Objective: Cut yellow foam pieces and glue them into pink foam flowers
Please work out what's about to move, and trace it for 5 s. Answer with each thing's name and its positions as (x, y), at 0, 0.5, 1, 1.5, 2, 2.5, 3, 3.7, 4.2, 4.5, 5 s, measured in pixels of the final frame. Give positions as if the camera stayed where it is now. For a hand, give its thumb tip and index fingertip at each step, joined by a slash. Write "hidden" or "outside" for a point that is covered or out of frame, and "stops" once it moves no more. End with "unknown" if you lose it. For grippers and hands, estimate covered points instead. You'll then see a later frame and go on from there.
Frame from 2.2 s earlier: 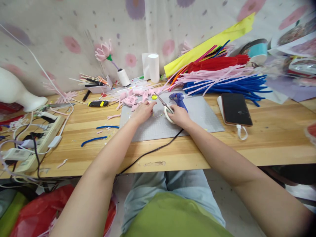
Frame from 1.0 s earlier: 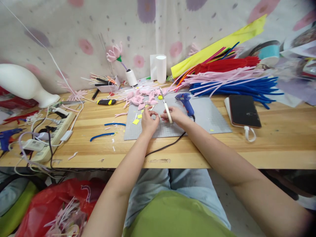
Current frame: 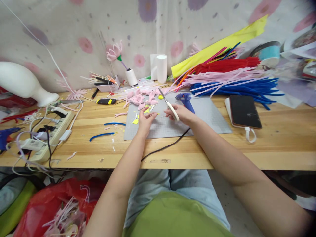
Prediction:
white-handled scissors: (169, 105) (167, 116) (167, 117) (167, 116) (167, 115) (170, 109) (165, 105) (164, 106) (165, 116) stops
left hand: (158, 113)/(149, 107) (145, 111)/(136, 109) (148, 113)/(139, 110) (149, 113)/(141, 110) (149, 112)/(142, 110) (151, 112)/(142, 110) (158, 115)/(149, 111) (160, 119)/(153, 110) (151, 112)/(143, 109) stops
right hand: (161, 113)/(167, 113) (169, 123)/(175, 119) (168, 123)/(174, 120) (169, 121)/(174, 120) (168, 119)/(174, 118) (164, 116)/(172, 115) (155, 117)/(163, 111) (157, 118)/(163, 114) (164, 123)/(168, 118) stops

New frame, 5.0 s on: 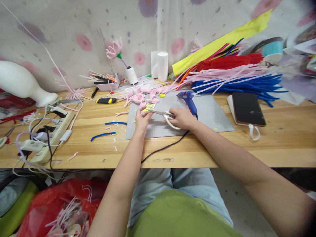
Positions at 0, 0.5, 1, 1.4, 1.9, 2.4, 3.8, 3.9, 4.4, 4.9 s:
white-handled scissors: (166, 115) (167, 114) (167, 114) (167, 115) (167, 111) (173, 106) (178, 100) stops
left hand: (154, 111)/(146, 108) (154, 111)/(145, 108) (153, 111)/(144, 108) (153, 111)/(144, 108) (153, 111)/(145, 109) (153, 111)/(149, 109) (171, 107)/(171, 111) (170, 107)/(171, 111) (165, 115)/(170, 106) (161, 110)/(162, 102)
right hand: (164, 120)/(170, 117) (166, 119)/(171, 116) (166, 119)/(171, 116) (166, 119)/(171, 117) (165, 116)/(173, 116) (169, 110)/(177, 112) (173, 104)/(179, 108) stops

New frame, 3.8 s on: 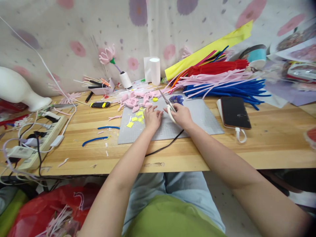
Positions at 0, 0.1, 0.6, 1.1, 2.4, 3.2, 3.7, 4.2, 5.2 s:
left hand: (162, 111)/(163, 115) (162, 111)/(163, 115) (157, 120)/(161, 110) (153, 114)/(154, 106) (144, 107)/(139, 103) (143, 112)/(144, 104) (134, 114)/(137, 103) (139, 112)/(141, 105) (158, 118)/(151, 114)
right hand: (164, 108)/(170, 113) (163, 109)/(171, 113) (163, 109)/(171, 114) (163, 110)/(169, 114) (163, 111)/(167, 114) (162, 111)/(167, 114) (162, 110)/(167, 114) (162, 111)/(167, 113) (155, 117)/(162, 111)

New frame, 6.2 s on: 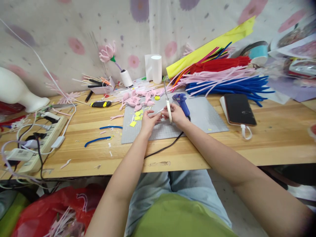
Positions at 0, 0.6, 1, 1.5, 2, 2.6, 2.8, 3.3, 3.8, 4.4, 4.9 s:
white-handled scissors: (168, 104) (168, 103) (169, 103) (171, 102) (167, 104) (168, 104) (167, 104) (165, 112) (163, 117) stops
thin white strip: (157, 113) (158, 113) (158, 112) (160, 112) (158, 113) (158, 112) (158, 113) (148, 111) (142, 111) stops
left hand: (162, 114)/(153, 112) (162, 113)/(153, 111) (164, 115)/(154, 112) (153, 114)/(143, 108) (162, 115)/(155, 110) (161, 115)/(154, 110) (161, 114)/(154, 111) (155, 114)/(145, 110) (147, 114)/(137, 108) stops
right hand: (158, 114)/(165, 109) (158, 112)/(165, 109) (159, 111)/(166, 108) (160, 109)/(167, 107) (158, 113)/(165, 109) (158, 113)/(165, 109) (158, 113)/(165, 109) (160, 117)/(166, 116) (162, 124)/(168, 121) (163, 124)/(168, 122) (161, 122)/(169, 122)

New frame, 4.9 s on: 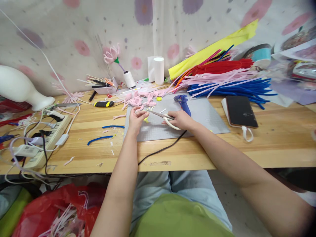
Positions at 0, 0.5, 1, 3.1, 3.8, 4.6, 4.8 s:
white-handled scissors: (164, 117) (169, 109) (175, 105) (172, 103) stops
left hand: (149, 114)/(140, 108) (150, 114)/(142, 108) (161, 114)/(154, 105) (156, 109)/(156, 101) (140, 101)/(137, 95) (153, 109)/(151, 100) (149, 102)/(147, 96)
right hand: (163, 122)/(170, 122) (164, 114)/(169, 116) (169, 107)/(174, 111) (167, 106)/(169, 108) stops

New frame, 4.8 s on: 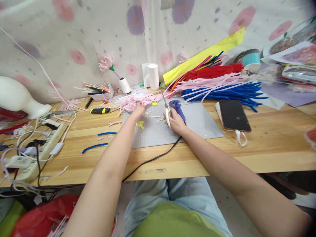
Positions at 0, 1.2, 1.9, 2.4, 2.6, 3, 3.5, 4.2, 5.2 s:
white-handled scissors: (167, 109) (165, 111) (164, 111) (146, 112) (146, 112) (150, 112) (152, 112) (153, 111) (150, 113)
small yellow foam piece: hidden (139, 111) (137, 117) (138, 119) (138, 119) (138, 120) (130, 117) (142, 119) (140, 119)
left hand: (144, 108)/(143, 102) (139, 110)/(135, 103) (137, 115)/(131, 115) (137, 118)/(131, 117) (139, 118)/(132, 117) (141, 118)/(132, 115) (132, 117)/(125, 114) (145, 117)/(143, 118) (144, 118)/(139, 115)
right hand: (163, 113)/(166, 115) (162, 114)/(166, 116) (156, 115)/(161, 117) (139, 121)/(146, 116) (139, 121)/(146, 117) (143, 121)/(148, 117) (144, 120)/(150, 116) (144, 119)/(150, 116) (142, 123)/(148, 118)

